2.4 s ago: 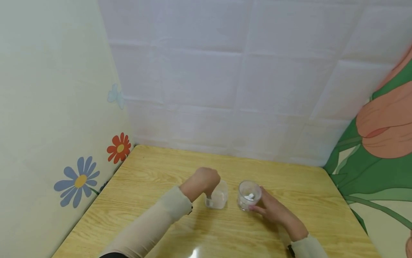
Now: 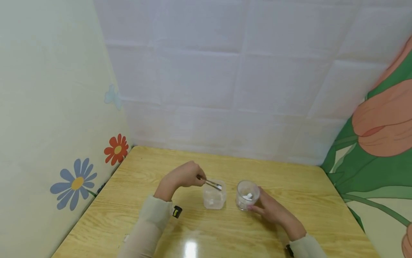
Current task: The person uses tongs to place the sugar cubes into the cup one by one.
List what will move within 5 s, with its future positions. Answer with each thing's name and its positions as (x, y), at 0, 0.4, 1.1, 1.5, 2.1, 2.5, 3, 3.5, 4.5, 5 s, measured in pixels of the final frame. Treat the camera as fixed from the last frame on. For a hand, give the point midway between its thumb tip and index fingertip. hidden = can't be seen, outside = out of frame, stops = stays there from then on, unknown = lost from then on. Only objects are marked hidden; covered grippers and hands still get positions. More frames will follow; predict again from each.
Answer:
small metal tongs: (212, 183) (215, 182) (225, 180) (230, 181) (235, 185) (238, 187) (240, 190) (240, 188) (215, 179) (206, 187)
white sugar cube: (220, 187) (224, 186) (235, 184) (239, 185) (243, 188) (246, 191) (249, 195) hidden hidden hidden
left hand: (207, 184) (210, 184) (221, 182) (227, 182) (231, 186) (233, 190) (235, 191) (235, 189) (210, 180) (202, 188)

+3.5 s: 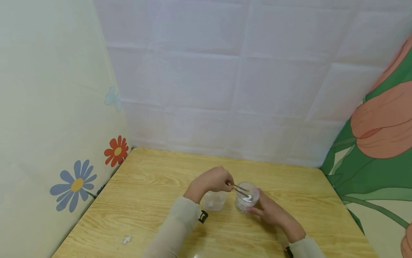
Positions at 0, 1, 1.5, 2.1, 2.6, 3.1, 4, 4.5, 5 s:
small metal tongs: (239, 189) (215, 180) (206, 188) (205, 192) (207, 195) (208, 197) (208, 198) (208, 195) (208, 190)
white sugar cube: (210, 204) (210, 204) (210, 204) (210, 204) (210, 204) (210, 204) (210, 203) (212, 200) (214, 194)
left hand: (235, 191) (210, 182) (202, 189) (201, 194) (200, 194) (202, 196) (205, 199) (203, 196) (201, 191)

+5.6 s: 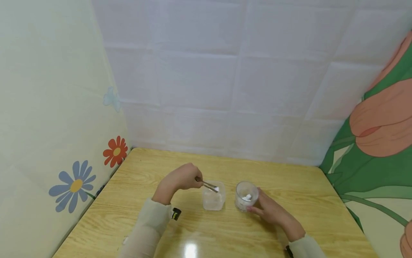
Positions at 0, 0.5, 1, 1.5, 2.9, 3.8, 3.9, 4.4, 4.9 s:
small metal tongs: (209, 185) (213, 182) (220, 182) (227, 182) (240, 192) (239, 188) (237, 187) (223, 175) (204, 168)
white sugar cube: (217, 189) (223, 185) (231, 184) (239, 186) (248, 197) hidden hidden hidden hidden
left hand: (203, 188) (208, 186) (216, 185) (224, 186) (235, 195) (234, 192) (232, 191) (215, 183) (197, 181)

